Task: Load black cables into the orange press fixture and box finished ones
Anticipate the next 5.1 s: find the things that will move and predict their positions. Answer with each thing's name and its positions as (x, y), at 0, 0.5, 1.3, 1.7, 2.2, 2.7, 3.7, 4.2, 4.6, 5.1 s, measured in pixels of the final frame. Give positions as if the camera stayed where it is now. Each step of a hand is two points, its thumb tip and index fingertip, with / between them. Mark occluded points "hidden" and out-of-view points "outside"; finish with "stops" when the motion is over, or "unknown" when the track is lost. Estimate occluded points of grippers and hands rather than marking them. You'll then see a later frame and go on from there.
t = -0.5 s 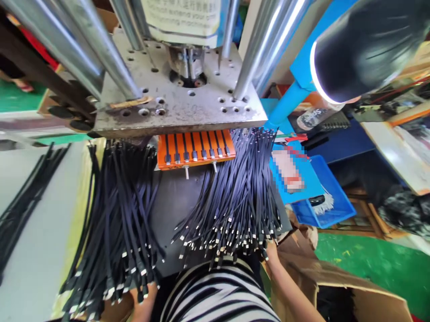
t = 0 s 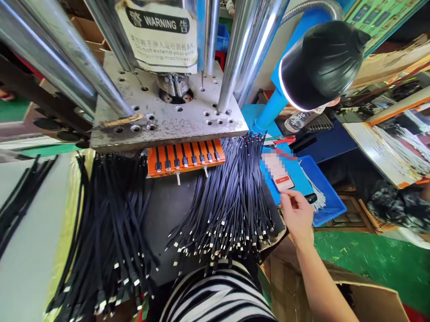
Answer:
pair of black flat cables: hidden hidden hidden (108, 225) (88, 235) (128, 212) (134, 209) stops
right hand: (282, 194)/(280, 193) (241, 183)/(250, 185) unknown

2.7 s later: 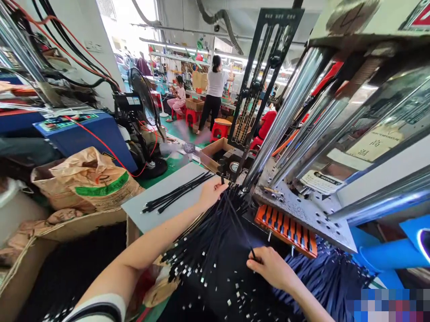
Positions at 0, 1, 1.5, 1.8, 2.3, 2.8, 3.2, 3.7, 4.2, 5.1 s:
batch of black flat cables: (286, 226) (286, 226) (286, 226) (286, 226) (286, 226) (286, 226) (286, 226) (284, 217) (297, 227) (217, 197)
left hand: (228, 184)/(223, 191) (216, 188)/(209, 181) (214, 188)/(213, 185) (213, 188)/(212, 185) (217, 184)/(214, 182) (269, 230)/(266, 231) (270, 216)/(269, 214) (288, 205)/(275, 192) (315, 219)/(309, 220) (218, 203)/(224, 202)
right hand: (250, 261)/(255, 270) (284, 275)/(281, 271) unknown

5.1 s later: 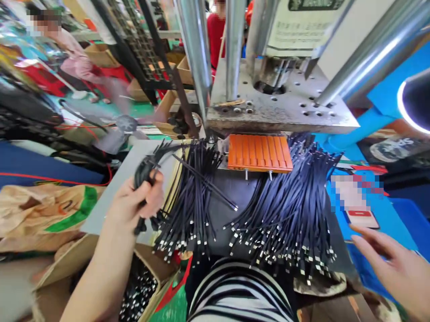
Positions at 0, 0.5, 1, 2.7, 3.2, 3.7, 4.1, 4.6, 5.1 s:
left hand: (148, 188)/(161, 180) (148, 177)/(137, 181) (174, 172)/(174, 171) unknown
right hand: (349, 239)/(343, 231) (211, 196)/(213, 196) (216, 179)/(221, 181) (296, 258)/(297, 254) unknown

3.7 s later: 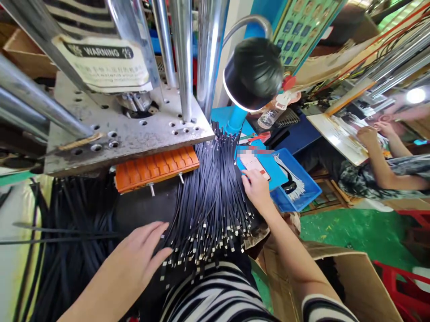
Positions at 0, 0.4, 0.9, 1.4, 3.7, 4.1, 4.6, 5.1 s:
red-handled cutters: (253, 142) (253, 142) (253, 142) (253, 142) (272, 141) (248, 177) (207, 195) (188, 207)
right hand: (244, 176)/(240, 173) (237, 154)/(237, 159) (239, 159)/(239, 161) (244, 168)/(242, 170) (271, 148)/(272, 139) (271, 169)/(229, 178) (222, 177)/(190, 199) (199, 190)/(169, 215)

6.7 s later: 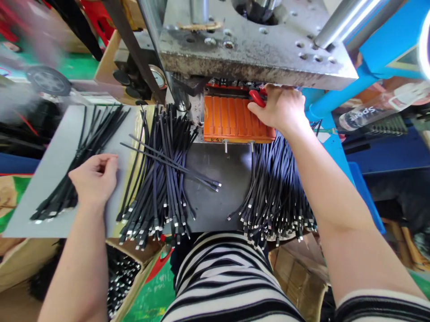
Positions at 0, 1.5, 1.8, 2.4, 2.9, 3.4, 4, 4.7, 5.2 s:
red-handled cutters: (257, 97) (320, 236) (375, 212) (268, 97) (278, 105) (257, 169) (238, 103) (234, 94) (244, 101)
right hand: (251, 101)/(267, 97) (317, 244)/(321, 241) (363, 213)/(361, 201) (261, 98)/(263, 90) (271, 109)/(272, 107) (260, 178)/(260, 161) (236, 107)/(243, 99) (235, 98)/(240, 98) (243, 107)/(251, 100)

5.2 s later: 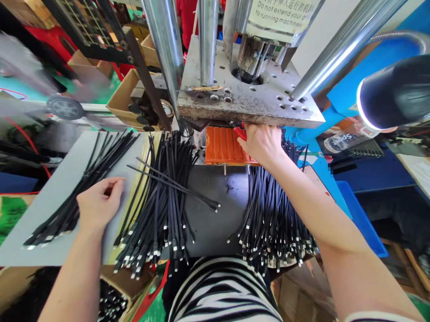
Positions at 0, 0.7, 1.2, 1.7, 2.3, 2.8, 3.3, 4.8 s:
red-handled cutters: (240, 132) (236, 129) (262, 135) (256, 134) (261, 130) (263, 135) (262, 134) (256, 194)
right hand: (240, 138)/(246, 132) (241, 131)/(240, 131) (261, 139)/(267, 129) (258, 137)/(264, 130) (260, 132)/(266, 131) (264, 135)/(269, 127) (267, 129)/(263, 127) (261, 203)/(256, 188)

